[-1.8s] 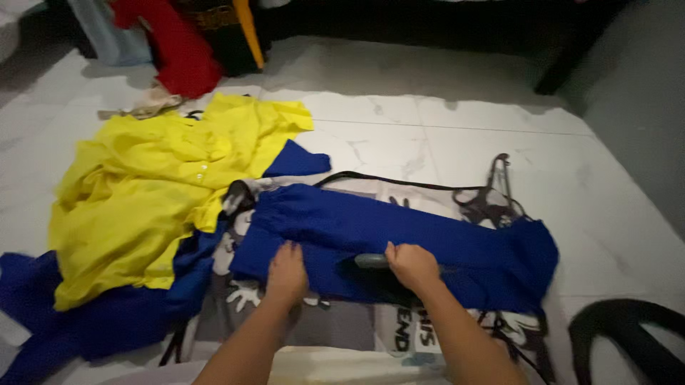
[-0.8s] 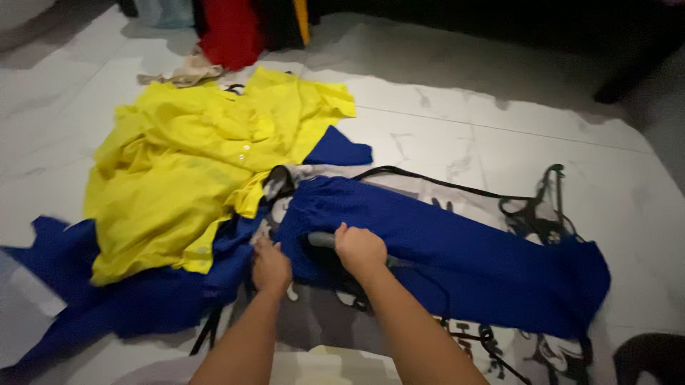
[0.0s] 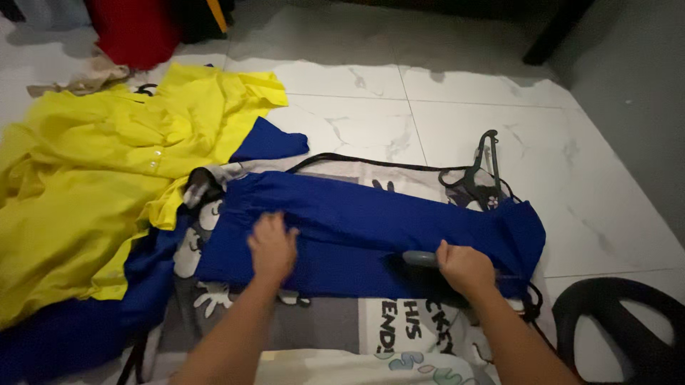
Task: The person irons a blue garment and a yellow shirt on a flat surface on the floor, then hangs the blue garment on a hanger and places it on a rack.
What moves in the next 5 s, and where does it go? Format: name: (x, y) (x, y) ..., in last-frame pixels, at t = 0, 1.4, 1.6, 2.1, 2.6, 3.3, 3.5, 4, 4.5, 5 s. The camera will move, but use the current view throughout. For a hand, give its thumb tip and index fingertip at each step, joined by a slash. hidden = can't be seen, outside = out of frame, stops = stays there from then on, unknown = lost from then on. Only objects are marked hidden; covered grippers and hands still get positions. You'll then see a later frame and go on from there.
black and grey clothes iron: (439, 274) (393, 229) (436, 247) (452, 238) (451, 229) (435, 207) (387, 207) (345, 203) (453, 227) (408, 182)
left hand: (296, 233)/(277, 213) (328, 221)/(325, 199) (353, 216)/(352, 193) (390, 205)/(387, 187) (379, 196)/(376, 189) (333, 192)/(327, 182) (299, 184)/(294, 180) (291, 162)/(283, 173) (359, 212)/(360, 204) (362, 254)/(369, 240)
right hand: (442, 243)/(447, 263) (396, 198)/(403, 218) (439, 217)/(445, 239) (452, 214)/(456, 234) (454, 209)/(458, 205) (438, 181)/(443, 197) (387, 180)/(395, 197) (343, 175)/(348, 188) (461, 201)/(468, 220) (415, 154)/(424, 173)

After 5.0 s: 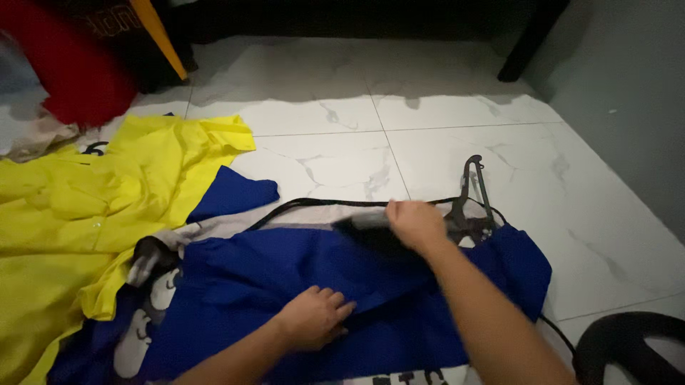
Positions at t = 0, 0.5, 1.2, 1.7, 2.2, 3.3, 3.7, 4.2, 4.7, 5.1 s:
black and grey clothes iron: (387, 232) (446, 247) (333, 243) (309, 243) (434, 246) (318, 246) (419, 256) (336, 245) (280, 238) (366, 239)
left hand: (339, 328)/(347, 308) (271, 236)/(267, 224) (228, 240)/(220, 236) (251, 204)/(246, 199) (371, 289)/(352, 279) (251, 221)/(249, 216) (260, 231)/(255, 230) (240, 230)/(228, 234) (217, 215)/(211, 224) (285, 217)/(278, 218)
right hand: (391, 201)/(404, 219) (447, 219)/(454, 232) (326, 214)/(341, 229) (304, 214)/(313, 223) (433, 216)/(442, 229) (313, 217)/(325, 228) (416, 233)/(426, 246) (332, 214)/(346, 230) (272, 213)/(284, 226) (360, 218)/(369, 227)

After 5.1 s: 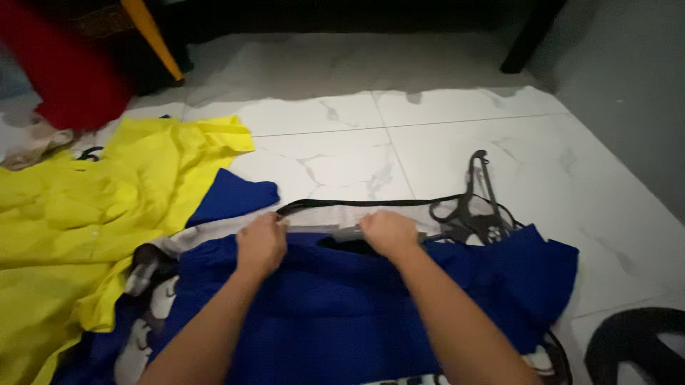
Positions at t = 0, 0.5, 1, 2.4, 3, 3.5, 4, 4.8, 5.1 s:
black and grey clothes iron: (369, 242) (489, 225) (588, 301) (408, 354) (473, 352) (518, 351) (513, 367) outside outside
blue trousers: (364, 305) (364, 305) (364, 305) (345, 287) (380, 329) (368, 306) stops
left hand: (285, 221)/(278, 222) (372, 255)/(365, 252) (479, 377)/(477, 335) (304, 182)/(308, 184) (489, 318)/(484, 298) (412, 332)/(397, 295) (366, 327)/(349, 292) (322, 331)/(309, 299) (337, 339)/(321, 304)
right hand: (363, 220)/(373, 228) (468, 199)/(477, 219) (534, 237)/(548, 255) (373, 300)/(391, 300) (418, 290)/(426, 297) (494, 285)/(495, 288) (473, 294)/(489, 297) (470, 314)/(485, 325) (544, 372)/outside

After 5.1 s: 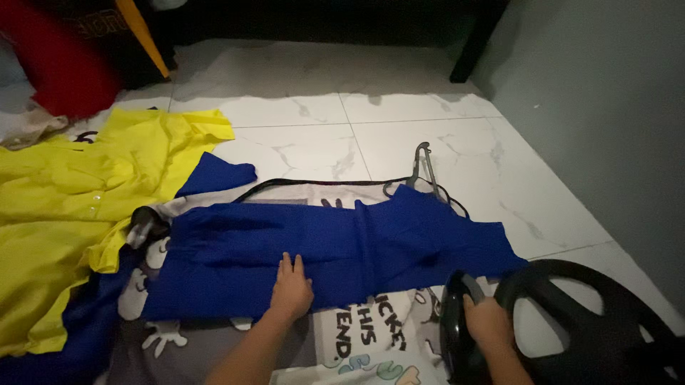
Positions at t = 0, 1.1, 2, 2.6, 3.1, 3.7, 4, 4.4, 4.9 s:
black and grey clothes iron: (467, 324) hidden (467, 298) (467, 298) (467, 298) (460, 315) (452, 304) (336, 278) (264, 239)
blue trousers: (332, 255) (335, 252) (308, 247) (303, 236) (259, 219) (268, 253) (256, 256) stops
left hand: (308, 280)/(295, 255) (340, 269)/(334, 295) (221, 243)/(235, 236) (208, 215)/(228, 209) (137, 227)/(152, 222) (208, 270)/(206, 290) (229, 271)/(232, 288) (220, 279)/(232, 280) (217, 280)/(232, 274)
right hand: (465, 297)/(481, 311) (421, 239)/(427, 232) (389, 269)/(406, 268) (422, 241)/(433, 247) (410, 216)/(421, 220) (454, 310)/(485, 298) (454, 289)/(465, 289) (338, 274)/(350, 264) (274, 225)/(288, 220)

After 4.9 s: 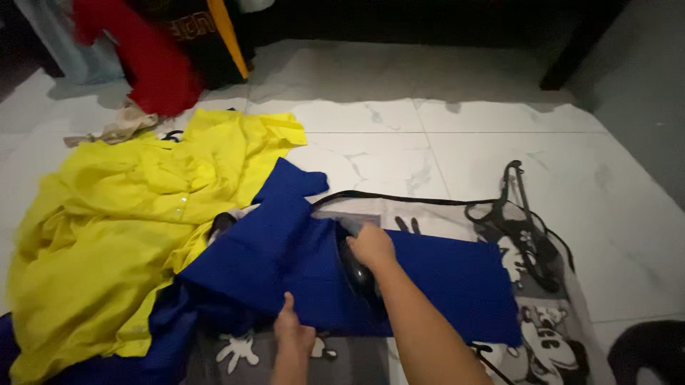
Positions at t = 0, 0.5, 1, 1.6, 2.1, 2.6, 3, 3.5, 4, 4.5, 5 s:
black and grey clothes iron: (361, 267) (364, 314) (362, 315) (385, 281) (482, 304) (472, 311) (356, 300) (360, 270) (454, 290) (484, 315) (526, 347)
left hand: (287, 291)/(299, 285) (292, 289)/(301, 288) (296, 285)/(294, 304) (301, 284)/(296, 296) (301, 286)/(294, 306) (298, 287)/(293, 305) (295, 288)/(290, 308) (300, 285)/(294, 298) (324, 296)/(321, 310) (375, 303)/(367, 311) (384, 300)/(380, 306)
right hand: (349, 240)/(363, 235) (348, 276)/(366, 280) (353, 278)/(370, 282) (378, 253)/(396, 256) (478, 273)/(499, 281) (461, 283)/(474, 292) (340, 274)/(358, 274) (350, 242)/(368, 242) (452, 260)/(470, 266) (489, 287)/(508, 294) (537, 317)/(556, 330)

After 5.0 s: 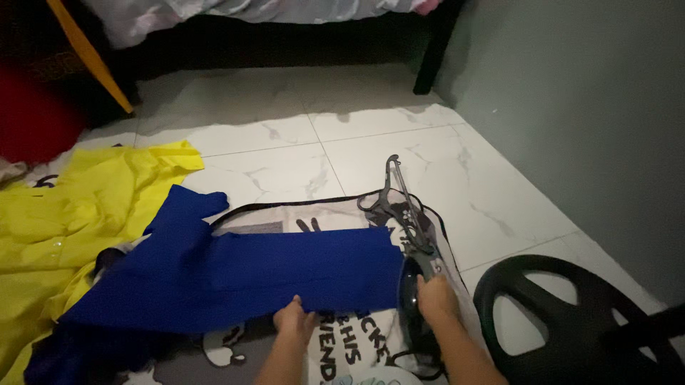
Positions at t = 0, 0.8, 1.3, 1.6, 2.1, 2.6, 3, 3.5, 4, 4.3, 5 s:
black and grey clothes iron: (422, 305) (441, 304) stops
blue trousers: (233, 280) (236, 279) (232, 277) (231, 276) (237, 276) (231, 276) (227, 271) (222, 274) (216, 294) (213, 304) (225, 300)
dark grey plastic hanger: (401, 207) (401, 207) (401, 207) (401, 207) (401, 207) (401, 207) (399, 202) (387, 210) (350, 243) (337, 268) (363, 284)
left hand: (296, 298)/(296, 305) (344, 296)/(346, 307) (333, 278)/(335, 280) (330, 275)/(332, 277) (336, 271)/(330, 268) (364, 235)/(360, 246) (351, 237)/(348, 237) (346, 238)/(343, 240) (352, 233)/(353, 236) (341, 239)/(354, 250) (372, 254)/(370, 255)
right hand: (420, 275)/(437, 283) (394, 294)/(406, 279) (397, 253)/(403, 251) (393, 246)/(398, 251) (383, 248)/(402, 245) (357, 239)/(363, 231) (396, 227)/(400, 221) (381, 237)/(395, 227) (358, 266)/(361, 248) (353, 294)/(354, 271) (390, 249)/(401, 257)

